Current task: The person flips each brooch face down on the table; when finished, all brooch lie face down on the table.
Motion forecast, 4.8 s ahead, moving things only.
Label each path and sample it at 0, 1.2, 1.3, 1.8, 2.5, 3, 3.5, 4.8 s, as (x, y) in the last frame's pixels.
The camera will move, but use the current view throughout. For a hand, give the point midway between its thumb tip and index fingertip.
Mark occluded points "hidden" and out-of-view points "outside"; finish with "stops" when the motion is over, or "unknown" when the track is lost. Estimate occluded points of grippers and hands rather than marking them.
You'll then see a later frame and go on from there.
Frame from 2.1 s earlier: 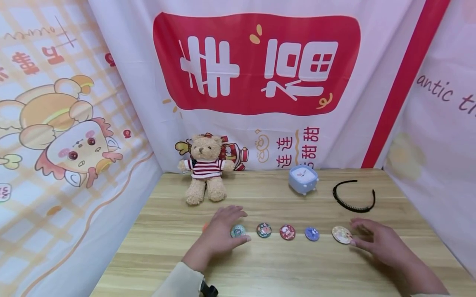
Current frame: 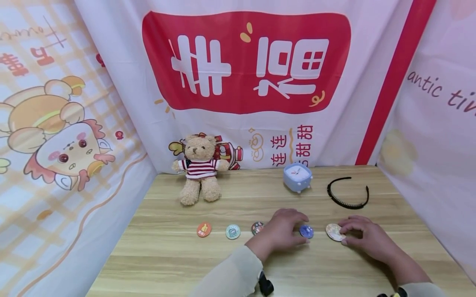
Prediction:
left hand: (305, 229) (324, 232) (325, 232) (327, 232) (328, 226) (329, 224) (329, 228) (330, 232)
right hand: (336, 237) (336, 237) (336, 237) (336, 237) (337, 227) (339, 224) (335, 232) (335, 232)

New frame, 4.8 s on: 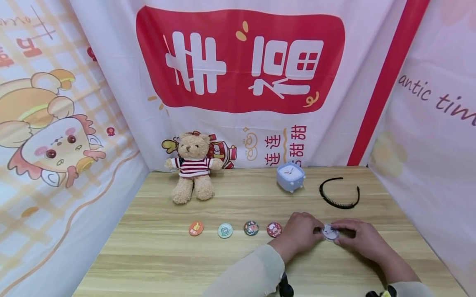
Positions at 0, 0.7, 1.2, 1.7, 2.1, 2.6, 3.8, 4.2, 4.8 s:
blue brooch: hidden (298, 230) (298, 230) (300, 231) (306, 233) stops
left hand: (321, 232) (301, 228) (295, 231) (295, 231) (300, 234) (301, 234) stops
right hand: (327, 232) (327, 232) (327, 231) (324, 229) (310, 233) stops

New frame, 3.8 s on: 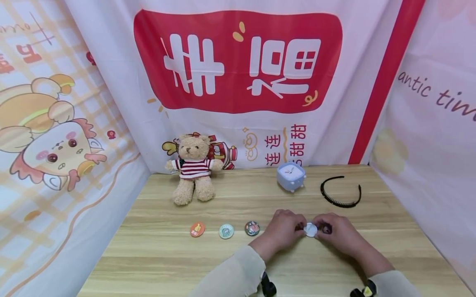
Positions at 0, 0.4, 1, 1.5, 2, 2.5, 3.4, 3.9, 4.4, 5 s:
left hand: (303, 229) (304, 230) (303, 230) (284, 229) (272, 231) (275, 231) (277, 231) (278, 231) (276, 220) (276, 222)
right hand: (309, 228) (309, 229) (310, 231) (310, 230) (310, 230) (309, 230) (281, 232) (280, 231) (284, 223) (283, 224)

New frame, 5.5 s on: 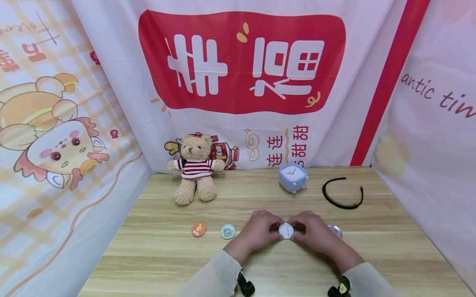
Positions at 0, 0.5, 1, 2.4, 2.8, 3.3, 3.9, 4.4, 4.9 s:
left hand: (281, 230) (280, 231) (278, 230) (255, 231) (256, 231) (257, 232) (256, 222) (257, 223) (257, 232)
right hand: (284, 230) (283, 230) (284, 231) (275, 230) (261, 233) (260, 233) (261, 223) (260, 228) (260, 231)

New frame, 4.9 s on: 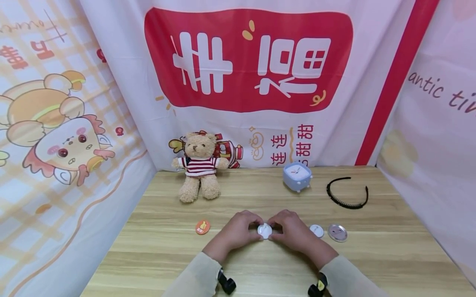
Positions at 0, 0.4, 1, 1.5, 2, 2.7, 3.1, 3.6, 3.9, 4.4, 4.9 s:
left hand: (261, 231) (261, 231) (261, 230) (245, 225) (230, 232) (232, 232) (234, 232) (234, 232) (234, 232) (234, 232) (234, 226)
right hand: (264, 230) (264, 231) (264, 231) (264, 231) (265, 231) (264, 231) (259, 231) (244, 230) (240, 230) (238, 232) (240, 225)

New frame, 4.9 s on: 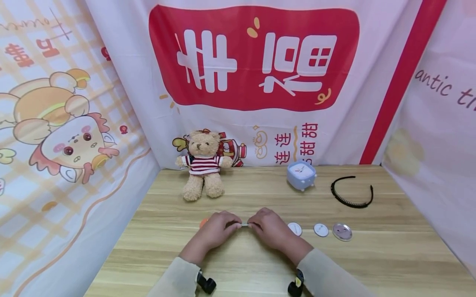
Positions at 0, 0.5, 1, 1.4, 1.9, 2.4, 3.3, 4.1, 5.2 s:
orange brooch: (203, 224) (203, 224) (203, 224) (203, 224) (203, 224) (206, 225) (213, 229) (217, 229) (218, 232)
left hand: (238, 224) (238, 222) (239, 226) (239, 228) (239, 229) (226, 223) (210, 229) (213, 232) (214, 233)
right hand: (244, 224) (245, 222) (243, 227) (244, 228) (244, 229) (244, 229) (245, 229) (237, 228) (217, 233)

